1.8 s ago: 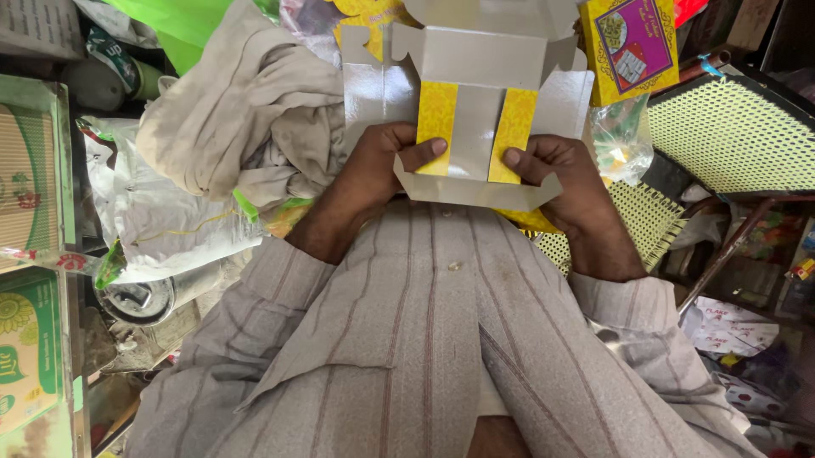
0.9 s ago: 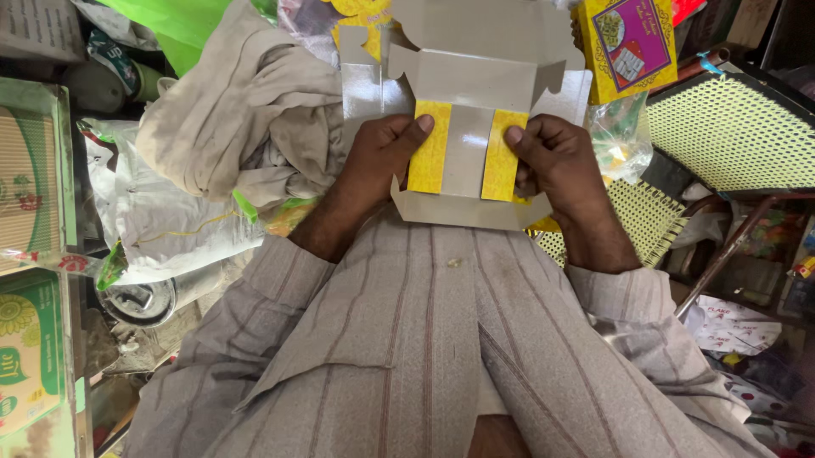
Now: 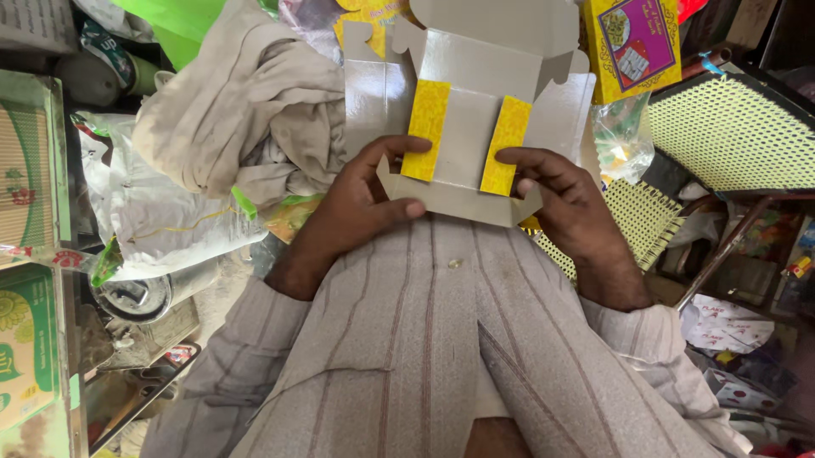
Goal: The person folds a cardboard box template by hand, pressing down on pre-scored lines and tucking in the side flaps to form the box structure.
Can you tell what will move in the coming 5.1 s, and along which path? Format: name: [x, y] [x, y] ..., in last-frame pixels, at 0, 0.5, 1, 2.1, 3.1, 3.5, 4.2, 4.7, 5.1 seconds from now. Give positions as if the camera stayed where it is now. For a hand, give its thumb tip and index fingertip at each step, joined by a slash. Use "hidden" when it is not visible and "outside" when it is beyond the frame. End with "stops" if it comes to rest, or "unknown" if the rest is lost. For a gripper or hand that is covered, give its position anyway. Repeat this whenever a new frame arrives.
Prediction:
yellow and silver cardboard box template: [476, 104] [432, 76] [357, 131] [368, 121] [361, 120] [356, 122] [356, 118] [346, 115] [341, 112]
left hand: [422, 214]/[424, 146] [361, 110]/[333, 92] [309, 128]/[286, 81] [343, 172]/[332, 149] [335, 162]/[329, 146] [326, 157]/[319, 143] [332, 152]/[323, 134] [330, 155]/[323, 136] [332, 156]/[317, 133]
right hand: [520, 186]/[503, 162] [461, 194]/[446, 160] [367, 96]/[338, 45] [401, 94]/[367, 78] [391, 100]/[364, 89] [388, 99]/[367, 90] [382, 106]/[365, 99] [362, 124]/[355, 113] [355, 126]/[354, 117]

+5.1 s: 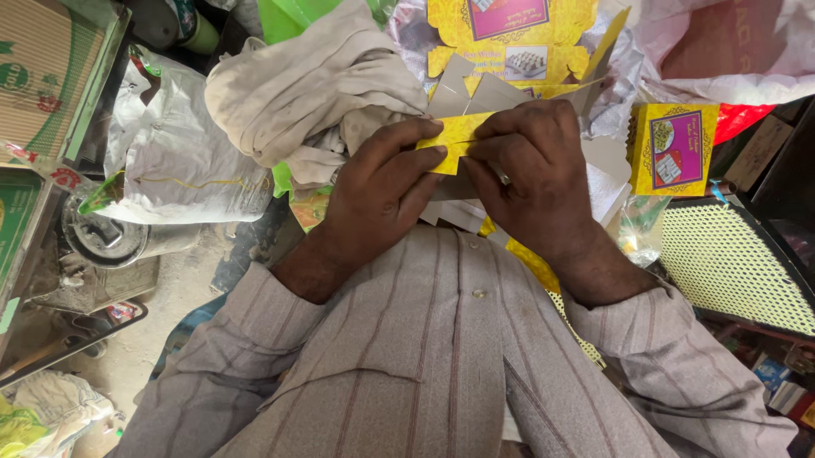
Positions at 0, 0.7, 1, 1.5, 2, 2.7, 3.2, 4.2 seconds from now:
yellow and silver cardboard box template: [465, 142] [466, 138] [467, 135] [474, 148] [467, 144] [505, 120] [525, 138] [531, 134]
left hand: [436, 177]/[439, 153] [434, 175]/[443, 158] [429, 175]/[440, 158] [424, 168]/[435, 158] [423, 170]/[433, 158] [454, 170]/[448, 147] [477, 165]/[490, 96] [477, 166]/[506, 70]
right hand: [468, 157]/[481, 151] [467, 163]/[473, 161] [462, 163]/[472, 161] [473, 165]/[473, 122] [469, 161]/[479, 136] [466, 162]/[465, 175] [480, 195]/[484, 199] [473, 194]/[476, 205]

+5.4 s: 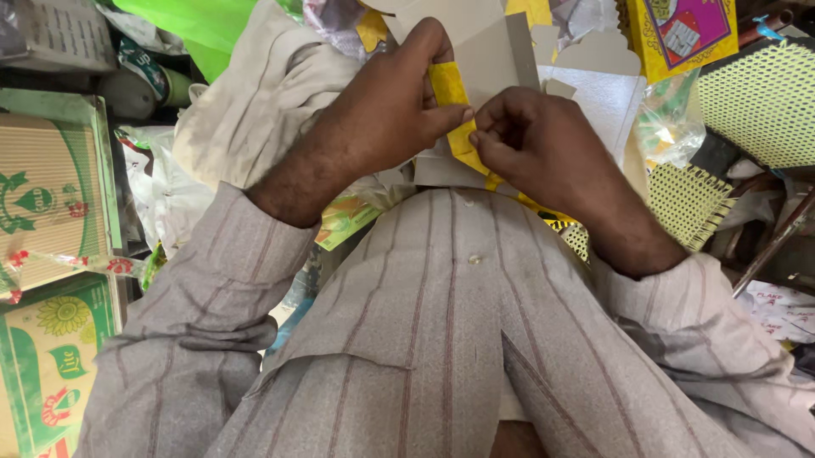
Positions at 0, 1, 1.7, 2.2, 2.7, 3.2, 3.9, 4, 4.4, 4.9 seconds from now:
yellow and silver cardboard box template: [481, 70] [479, 59] [486, 55] [488, 52] [484, 45] [486, 45] [475, 43] [477, 44] [480, 45] [452, 41]
left hand: [465, 114]/[440, 64] [460, 116]/[445, 78] [466, 117]/[451, 83] [456, 119]/[452, 83] [463, 109]/[451, 59] [460, 115]/[457, 61] [454, 103]/[442, 60] [454, 104]/[443, 62] [454, 106]/[445, 59] [442, 133]/[427, 76]
right hand: [478, 144]/[485, 133] [492, 134]/[509, 125] [489, 131]/[509, 122] [488, 122]/[511, 113] [483, 116]/[505, 106] [472, 117]/[493, 107] [487, 127]/[499, 124] [485, 126]/[497, 123] [480, 129]/[493, 127] [581, 45]/[597, 19]

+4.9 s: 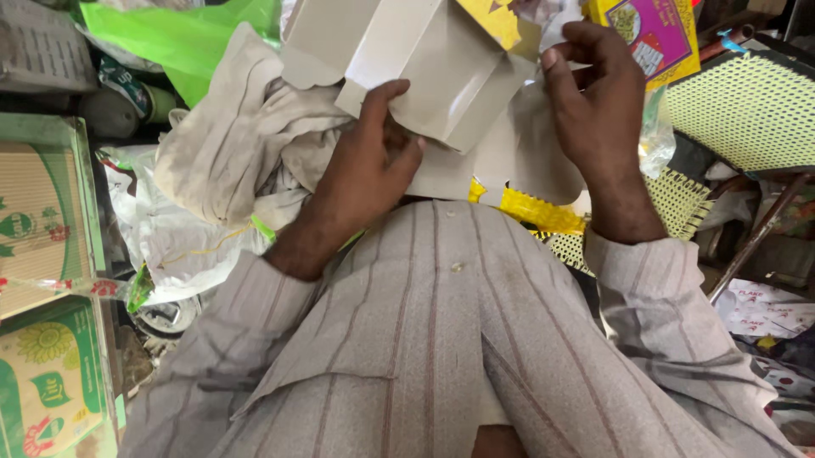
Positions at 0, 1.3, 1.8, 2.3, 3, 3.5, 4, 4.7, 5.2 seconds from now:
yellow and silver cardboard box template: [427, 57] [413, 14] [416, 10] [414, 10] [410, 13] [404, 17] [404, 13] [404, 23] [412, 20]
left hand: [421, 147]/[404, 91] [462, 59]/[467, 53] [461, 65]/[464, 54] [462, 59]/[469, 53] [457, 53]/[460, 55] [459, 52]/[457, 55] [466, 54]/[463, 60] [468, 50]/[469, 46] [481, 74]/[478, 42]
right hand: [553, 57]/[568, 31] [499, 85]/[506, 73] [497, 91]/[501, 77] [493, 85]/[498, 74] [493, 83]/[501, 71] [496, 74]/[506, 63] [493, 71]/[506, 63] [499, 56]/[502, 57] [498, 53]/[504, 50]

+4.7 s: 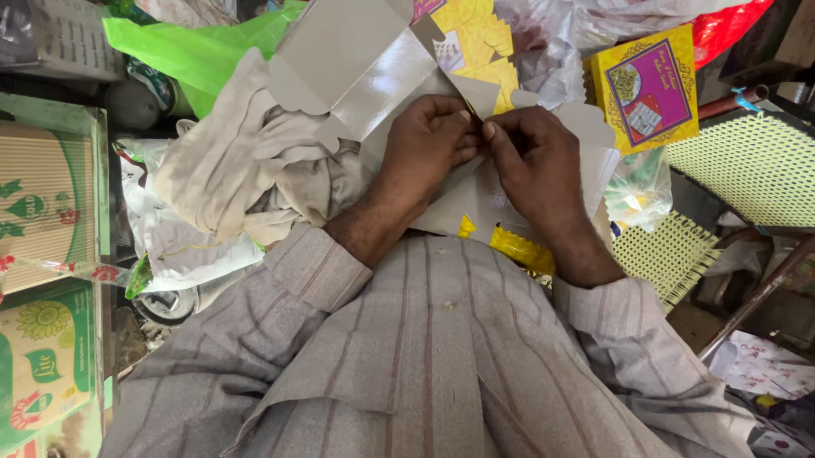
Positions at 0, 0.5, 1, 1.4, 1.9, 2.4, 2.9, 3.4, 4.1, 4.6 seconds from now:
yellow and silver cardboard box template: [401, 87] [407, 89] [414, 111] [397, 131] [391, 131] [414, 123] [427, 118] [433, 121] stops
left hand: [462, 116]/[465, 109] [469, 148]/[470, 115] [413, 184]/[366, 125] [386, 162]/[370, 126] [380, 155]/[373, 129] [411, 151]/[398, 120] [439, 177]/[405, 128] [443, 181]/[405, 128] [452, 211]/[399, 130] [453, 208]/[396, 127]
right hand: [489, 128]/[494, 127] [488, 126]/[496, 121] [499, 142]/[495, 142] [503, 169]/[476, 143] [483, 187]/[478, 158] [489, 168]/[498, 173] [485, 167]/[508, 171] [482, 167]/[506, 164] [493, 154]/[486, 163] [485, 149]/[490, 161]

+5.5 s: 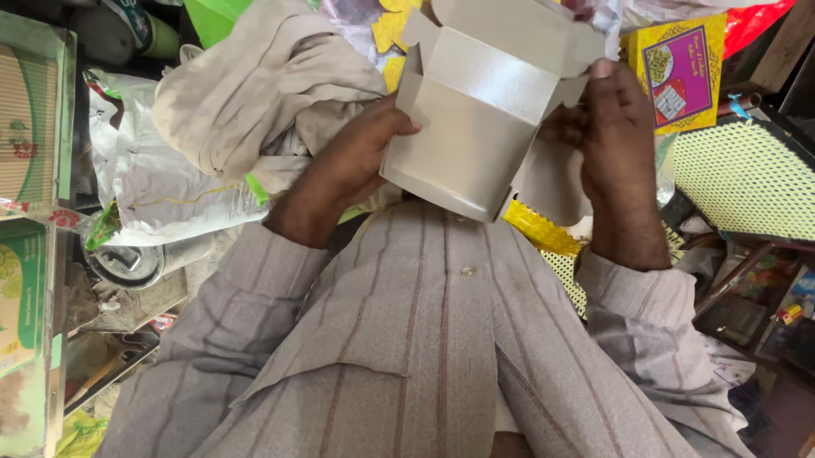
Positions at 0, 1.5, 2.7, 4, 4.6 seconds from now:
yellow and silver cardboard box template: [481, 104] [446, 150] [429, 150] [439, 147] [438, 146]
left hand: [411, 126]/[435, 95] [401, 163]/[399, 127] [412, 177]/[397, 148] [415, 184]/[408, 155] [417, 182]/[407, 151]
right hand: [602, 69]/[575, 73] [512, 142]/[517, 127] [479, 165]/[465, 153] [477, 175]/[469, 163] [484, 181]/[476, 169]

